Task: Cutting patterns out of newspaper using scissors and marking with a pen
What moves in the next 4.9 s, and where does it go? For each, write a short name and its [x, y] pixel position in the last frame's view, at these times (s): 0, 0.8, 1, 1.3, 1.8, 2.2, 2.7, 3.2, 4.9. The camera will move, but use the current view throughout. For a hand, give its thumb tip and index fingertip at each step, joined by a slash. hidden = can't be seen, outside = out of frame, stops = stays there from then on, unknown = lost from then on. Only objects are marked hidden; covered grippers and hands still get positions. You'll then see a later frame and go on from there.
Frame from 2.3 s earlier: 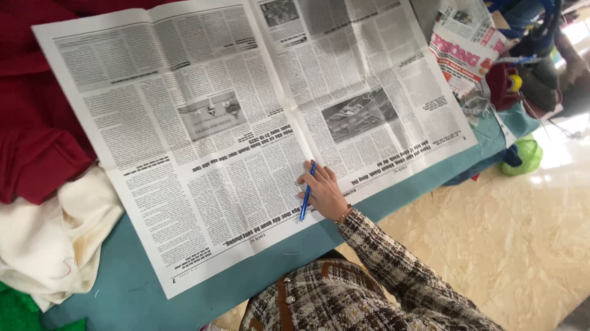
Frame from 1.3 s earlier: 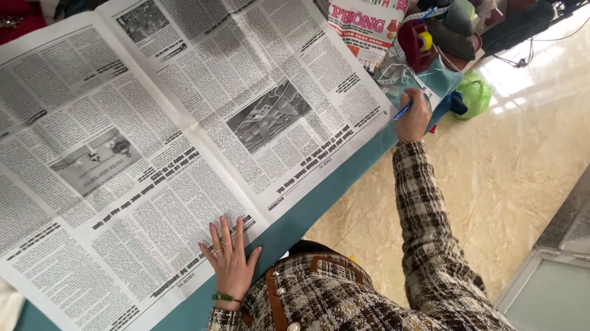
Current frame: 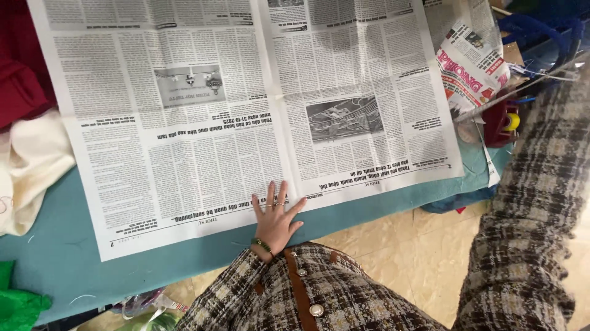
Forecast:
blue pen: hidden hidden hidden hidden [586, 139] [438, 142] hidden hidden [574, 118]
white measuring tape: [516, 90] [472, 135] [473, 135] [473, 135] [474, 135] [474, 145] [477, 147] [484, 152] [301, 125]
left hand: [303, 221]/[306, 198] [293, 223]/[299, 199] [292, 223]/[299, 199] [293, 223]/[300, 199] [293, 225]/[295, 200] [297, 221]/[297, 193] [297, 223]/[300, 194] [300, 210]/[290, 181] unknown
right hand: [563, 59]/[562, 47] [418, 103]/[425, 94] unknown

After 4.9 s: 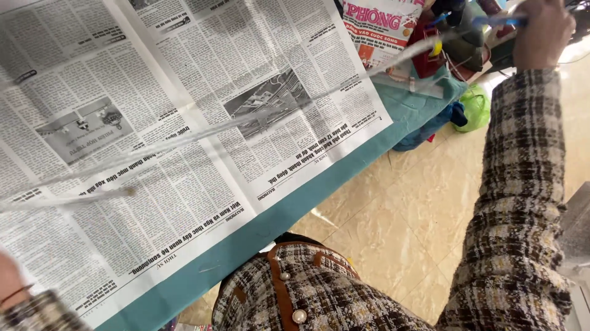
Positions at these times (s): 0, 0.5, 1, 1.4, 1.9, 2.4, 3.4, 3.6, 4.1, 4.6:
blue pen: [502, 20] [389, 72] [249, 168] [213, 202] [291, 85] [256, 182] [375, 107] [377, 106] [389, 101] [408, 96]
white measuring tape: [249, 118] [230, 182] [201, 204] [133, 240] [79, 245] [190, 231] [237, 200] [238, 204] [241, 201] [258, 198]
right hand: [521, 13]/[516, 16] [412, 79]/[398, 66] [253, 184]/[218, 161] [215, 229]/[233, 226] [297, 97]/[297, 99] [257, 204]/[251, 197] [372, 122]/[377, 122] [374, 122]/[381, 119] [382, 113]/[392, 117] [397, 108]/[414, 114]

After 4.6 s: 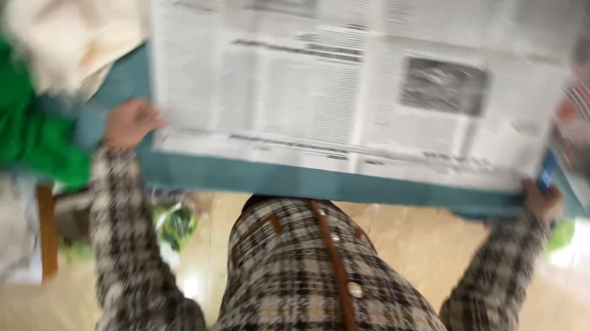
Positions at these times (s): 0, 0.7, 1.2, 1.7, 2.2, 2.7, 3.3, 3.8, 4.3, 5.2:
blue pen: [547, 173] [564, 170] [551, 174] stops
left hand: [166, 119]/[150, 117] [178, 117]/[167, 110] [167, 121]/[143, 120] [153, 126]/[139, 118] [157, 123]/[144, 116] stops
right hand: [523, 175]/[533, 193] [542, 168]/[554, 181] [530, 178]/[549, 185] [528, 179]/[536, 187] stops

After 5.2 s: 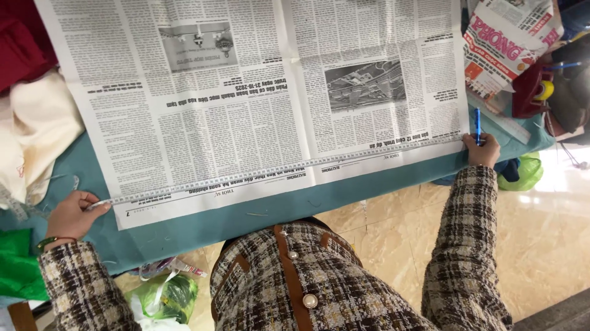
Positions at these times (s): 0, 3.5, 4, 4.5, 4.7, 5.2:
blue pen: [478, 127] [378, 197] [431, 183] [376, 245] [371, 240] [367, 237]
white measuring tape: [290, 167] [76, 157] stops
clear ruler with red markings: [500, 121] [299, 128] [411, 102] [350, 145] [348, 142] [352, 135]
left hand: [110, 206]/[97, 199] [286, 150]/[269, 118] [285, 152]/[269, 117] [271, 159]/[253, 118] stops
right hand: [465, 133]/[474, 136] [365, 197]/[363, 180] [420, 183]/[424, 174] [367, 240]/[375, 224] [361, 233]/[369, 218] [361, 231]/[368, 216]

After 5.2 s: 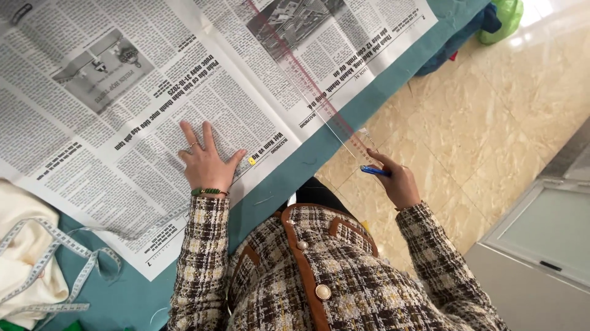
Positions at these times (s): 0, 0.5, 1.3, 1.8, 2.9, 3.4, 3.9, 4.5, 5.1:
open newspaper sheet: [208, 39] [208, 39] [208, 39] [208, 39] [207, 33] [199, 35] [191, 42] stops
blue pen: [375, 171] [377, 172] [384, 171] [428, 28] outside outside [336, 11] [251, 47] [228, 54]
white measuring tape: [69, 244] [69, 244] [69, 244] [90, 286] [32, 243] stops
clear ruler with red markings: [309, 85] [310, 85] [312, 87] outside outside outside [198, 2] [188, 92] [162, 88]
left hand: [244, 150]/[204, 123] [244, 149]/[204, 123] [245, 150]/[205, 123] [114, 274]/[102, 291] [101, 246]/[103, 248] [136, 255]/[140, 260] [223, 156]/[192, 154] [201, 149]/[163, 148] [130, 146]/[88, 141]
right hand: [366, 168]/[366, 151] [369, 170]/[368, 152] [367, 173]/[378, 140] [418, 29]/[433, 30] outside outside [319, 8]/outside [252, 50]/[235, 31] [215, 56]/[212, 36]

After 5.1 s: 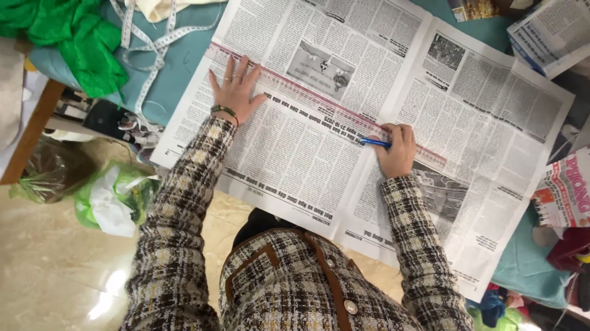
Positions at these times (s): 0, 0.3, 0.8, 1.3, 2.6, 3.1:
blue pen: [375, 143] [378, 148] [377, 160] [380, 170] [385, 174] [381, 170]
left hand: [269, 95]/[261, 64] [270, 96]/[253, 64] [267, 108]/[265, 69] [269, 104]/[260, 67] [270, 107]/[264, 72] [266, 109]/[264, 71]
right hand: [370, 134]/[382, 126] [370, 139]/[384, 131] [377, 148]/[389, 139] [390, 156]/[394, 144] stops

